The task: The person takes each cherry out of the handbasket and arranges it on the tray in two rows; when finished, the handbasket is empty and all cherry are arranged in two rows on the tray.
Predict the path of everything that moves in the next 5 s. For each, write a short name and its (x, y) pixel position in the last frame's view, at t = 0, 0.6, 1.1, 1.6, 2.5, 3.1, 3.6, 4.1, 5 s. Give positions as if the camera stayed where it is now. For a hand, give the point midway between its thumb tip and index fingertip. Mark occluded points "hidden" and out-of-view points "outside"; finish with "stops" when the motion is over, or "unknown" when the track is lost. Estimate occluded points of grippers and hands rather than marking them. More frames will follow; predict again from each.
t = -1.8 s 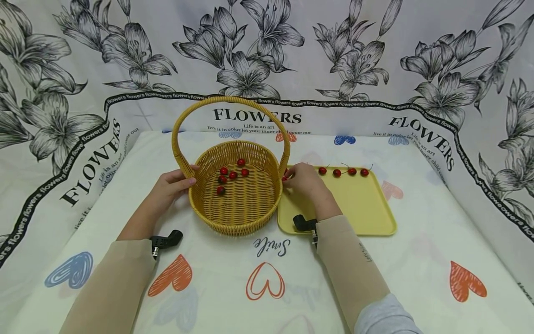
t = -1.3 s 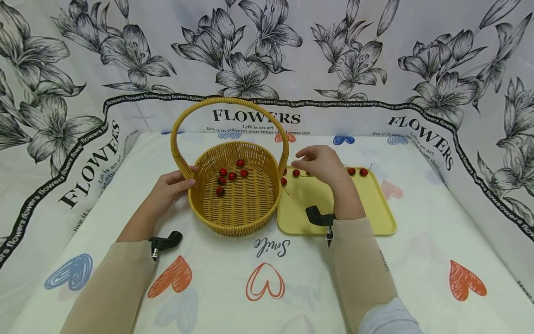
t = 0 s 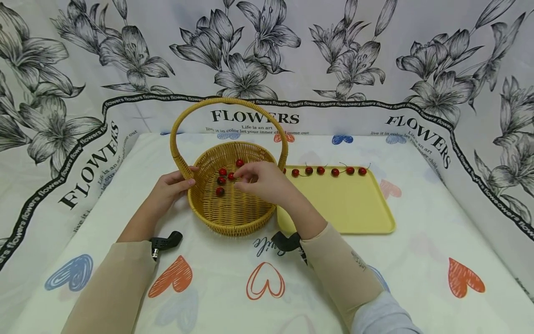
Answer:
red cherry: (220, 192) (220, 192) (216, 196) (221, 198) (252, 175) (289, 158) (312, 151) (299, 172) (296, 179)
right hand: (228, 184) (211, 195) (211, 198) (211, 204) (244, 178) (283, 161) (304, 154) (293, 174) (291, 182)

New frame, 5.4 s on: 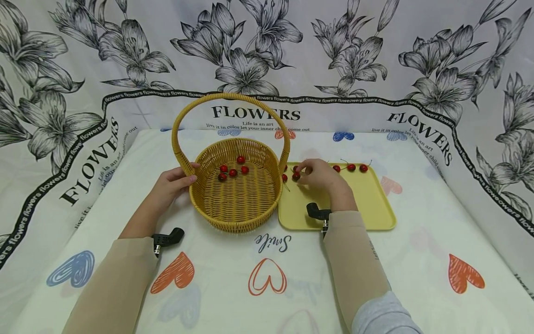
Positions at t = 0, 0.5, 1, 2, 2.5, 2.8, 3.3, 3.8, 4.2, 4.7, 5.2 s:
red cherry: (244, 170) (244, 170) (244, 170) (244, 170) (244, 171) (243, 176) (244, 173) (245, 170) (263, 164) (285, 158) (317, 152)
right hand: (292, 177) (295, 159) (284, 153) (232, 167) (233, 170) (234, 176) (238, 185) (238, 171) (255, 166) (278, 161) (310, 154)

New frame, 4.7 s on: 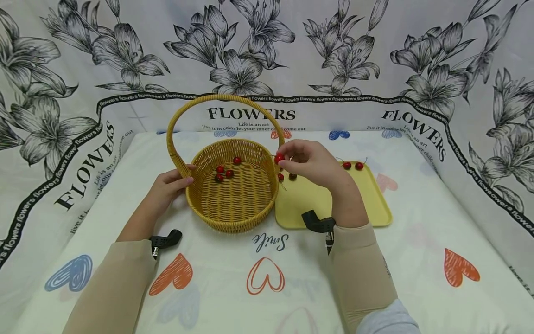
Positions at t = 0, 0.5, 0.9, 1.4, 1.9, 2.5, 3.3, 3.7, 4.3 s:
red cherry: (279, 158) (311, 151) (313, 162) (309, 174) stops
right hand: (273, 160) (305, 153) (307, 163) (304, 174) (304, 174) (306, 156) (284, 153) (272, 158) (239, 175)

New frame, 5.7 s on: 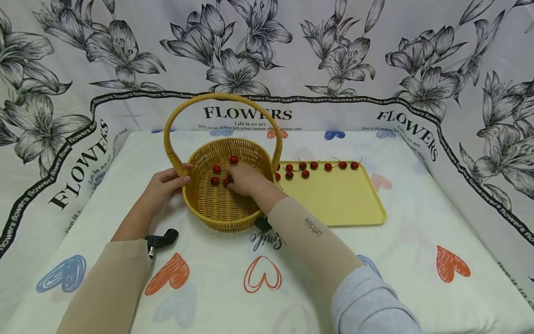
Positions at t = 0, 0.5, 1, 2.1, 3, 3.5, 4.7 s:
red cherry: (227, 183) (227, 175) (255, 174) (320, 161) (318, 175) (317, 174) hidden
right hand: (221, 183) (222, 179) (250, 179) (316, 165) (315, 177) (314, 176) (279, 157)

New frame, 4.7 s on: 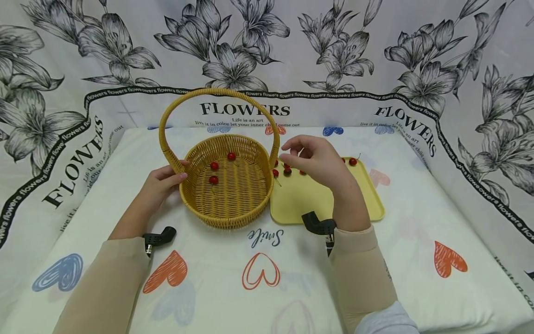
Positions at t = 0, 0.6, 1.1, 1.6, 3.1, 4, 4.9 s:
red cherry: (214, 180) (214, 180) (214, 180) (212, 182) (266, 168) (323, 163) (328, 171)
right hand: (276, 154) (220, 171) (200, 180) (203, 181) (261, 169) (319, 164) (325, 170)

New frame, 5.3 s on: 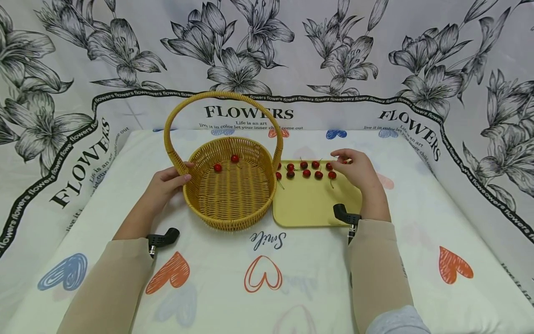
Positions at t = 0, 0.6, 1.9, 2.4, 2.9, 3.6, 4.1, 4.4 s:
red cherry: (218, 168) (218, 168) (218, 168) (215, 169) (219, 166) (213, 156) (250, 160) (293, 157)
right hand: (327, 159) (292, 153) (205, 159) (208, 170) (211, 167) (205, 160) (243, 162) (286, 157)

